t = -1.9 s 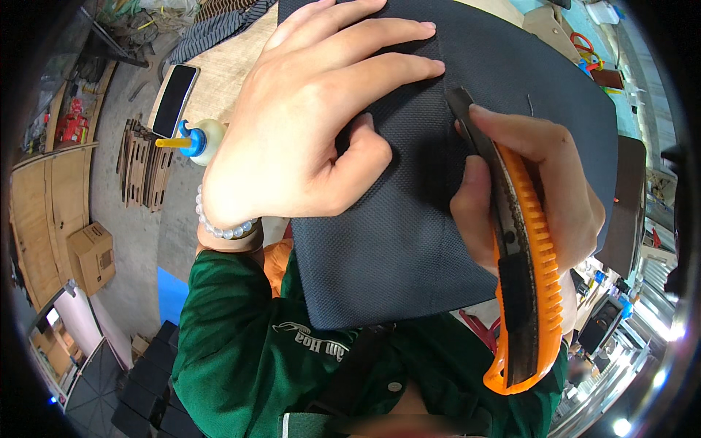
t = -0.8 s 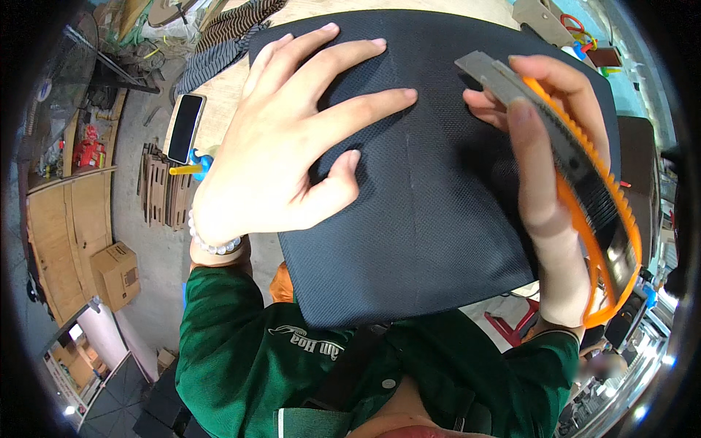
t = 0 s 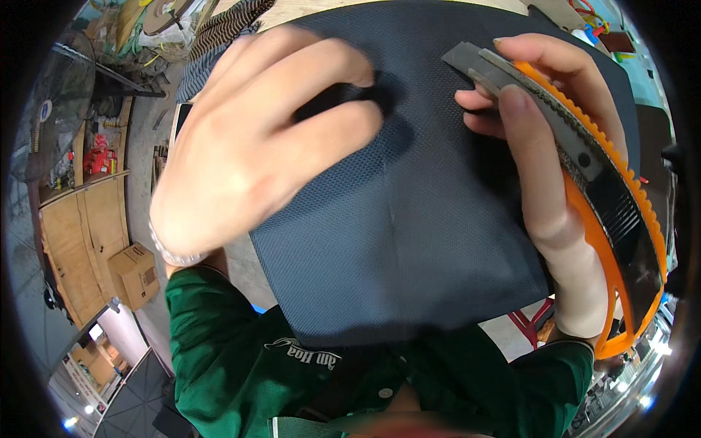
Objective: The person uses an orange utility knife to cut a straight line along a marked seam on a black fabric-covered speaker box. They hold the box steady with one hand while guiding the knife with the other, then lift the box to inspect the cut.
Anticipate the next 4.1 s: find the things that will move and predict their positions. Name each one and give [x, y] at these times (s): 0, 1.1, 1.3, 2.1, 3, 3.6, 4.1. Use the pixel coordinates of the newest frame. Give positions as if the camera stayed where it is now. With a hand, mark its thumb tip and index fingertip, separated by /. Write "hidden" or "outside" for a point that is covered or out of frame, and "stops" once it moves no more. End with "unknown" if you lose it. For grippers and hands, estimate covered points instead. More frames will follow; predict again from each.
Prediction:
orange utility knife: [594, 175] [595, 161] [593, 159] [585, 142] [597, 87] [590, 90] [552, 183]
left hand: [345, 145]/[350, 114] [352, 130]/[369, 106] [358, 122]/[373, 103] [206, 69]/[202, 63] [370, 83]/[354, 41] [358, 77]/outside [348, 144]/[369, 5]
right hand: [518, 91]/[501, 46] [480, 56]/[509, 30] [501, 56]/[507, 30] [496, 67]/[489, 27] [522, 30]/outside [512, 38]/[482, 6] [460, 149]/[437, 85]

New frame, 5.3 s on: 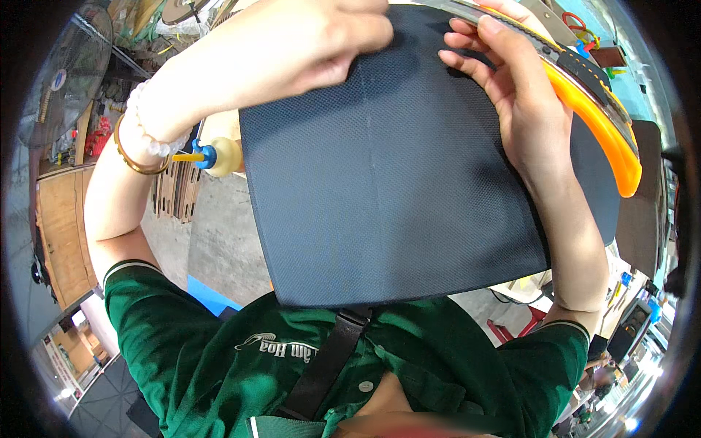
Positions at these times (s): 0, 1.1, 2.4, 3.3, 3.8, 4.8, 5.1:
orange utility knife: [570, 77] [570, 77] [483, 206] [424, 220] [408, 222] [415, 233] [425, 243]
left hand: [337, 59]/[351, 48] [303, 166]/[343, 118] [329, 171]/[355, 94] [314, 172]/[343, 95] [302, 157]/[339, 91] [304, 164]/[355, 97] [308, 158]/[353, 95]
right hand: [497, 27]/[469, 12] [470, 16]/[454, 20] [419, 177]/[451, 96] [378, 197]/[408, 137] [379, 194]/[397, 138] [382, 204]/[395, 150] [383, 204]/[404, 156]

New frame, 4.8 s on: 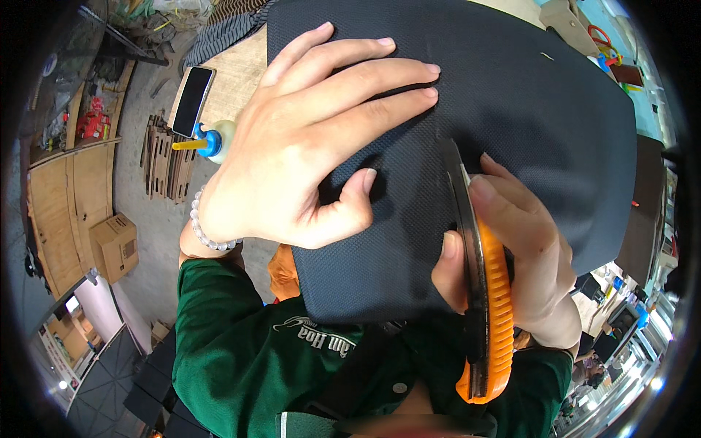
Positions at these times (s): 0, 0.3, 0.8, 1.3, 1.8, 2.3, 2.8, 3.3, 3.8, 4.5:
orange utility knife: [484, 268] [488, 276] [628, 226] [586, 145] [534, 141] [529, 139] [529, 141] [527, 140] [529, 142] [563, 110]
left hand: [353, 173]/[415, 98] [359, 167]/[414, 96] [370, 196]/[422, 130] [352, 171]/[376, 71] [352, 177]/[369, 74] [353, 175]/[366, 78] [346, 183]/[369, 77] [344, 186]/[369, 79] [345, 186]/[369, 77] [364, 218]/[415, 159]
right hand: [445, 229]/[475, 178] [444, 228]/[480, 184] [587, 152]/[605, 87] [577, 129]/[558, 53] [517, 172]/[482, 137] [509, 176]/[471, 130] [513, 181]/[466, 128] [507, 173]/[448, 126] [508, 172]/[457, 129] [540, 114]/[549, 71]

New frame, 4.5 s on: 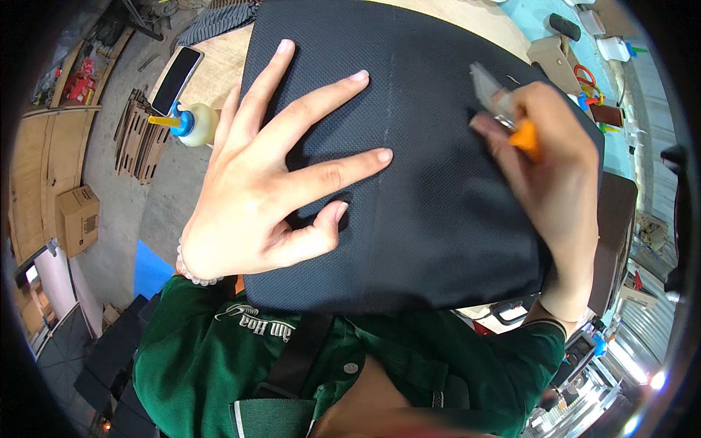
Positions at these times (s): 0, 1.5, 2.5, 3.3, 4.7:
orange utility knife: [521, 129] [457, 264] [417, 265] [403, 270] [505, 228]
left hand: [311, 208]/[367, 159] [297, 189]/[353, 106] [290, 197]/[352, 107] [287, 196]/[354, 109] [321, 207]/[362, 154]
right hand: [498, 132]/[512, 91] [406, 214]/[412, 189] [387, 217]/[391, 192] [391, 216]/[389, 206] [427, 200]/[459, 136]

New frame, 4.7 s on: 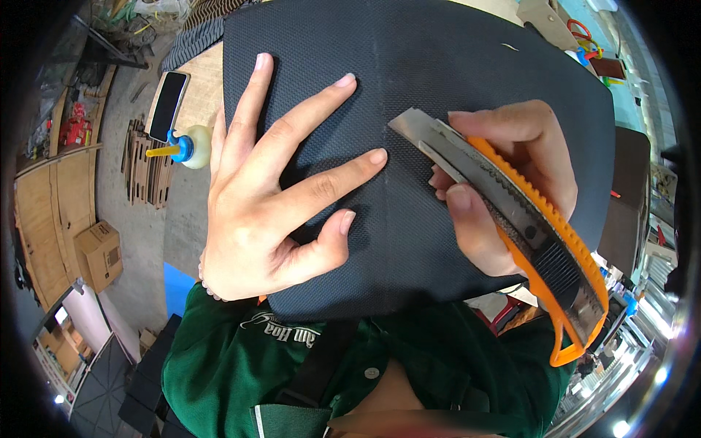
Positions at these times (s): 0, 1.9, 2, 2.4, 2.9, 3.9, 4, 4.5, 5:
orange utility knife: [521, 219] [518, 67] [519, 68] [515, 59] [493, 47] [510, 66] [508, 65] [515, 69] [516, 73]
left hand: [328, 217]/[361, 155] [335, 200]/[341, 122] [336, 200]/[341, 122] [344, 200]/[342, 124] [367, 209]/[349, 123] [352, 211]/[340, 110] [351, 210]/[337, 112] [350, 208]/[336, 111] [347, 206]/[341, 109]
right hand: [434, 199]/[459, 122] [457, 70]/[440, 58] [458, 72]/[441, 61] [448, 67]/[443, 52] [413, 56]/[428, 50] [423, 74]/[438, 70] [422, 77]/[438, 72] [426, 67]/[449, 64] [422, 84]/[448, 69]

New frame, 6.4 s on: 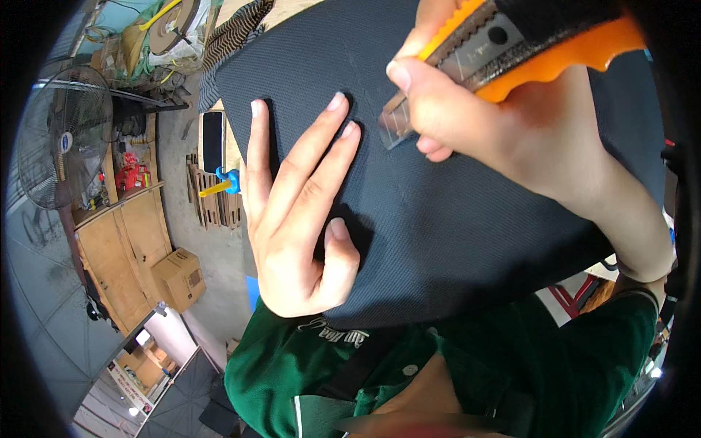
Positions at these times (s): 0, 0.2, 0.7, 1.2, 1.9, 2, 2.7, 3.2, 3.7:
orange utility knife: [513, 46] [495, 28] [511, 40] outside outside outside outside [547, 36] [536, 50]
left hand: [334, 226]/[351, 134] [335, 222]/[352, 131] [339, 214]/[354, 132] [384, 235]/[374, 149] [362, 250]/[350, 187] [365, 246]/[345, 181] [373, 134]/[335, 35] [391, 176]/[344, 56] [395, 190]/[342, 63]
right hand: [404, 82]/[409, 57] [400, 83]/[415, 58] [409, 87]/[433, 65] outside outside outside outside [443, 43]/[409, 19] [443, 72]/[411, 36]

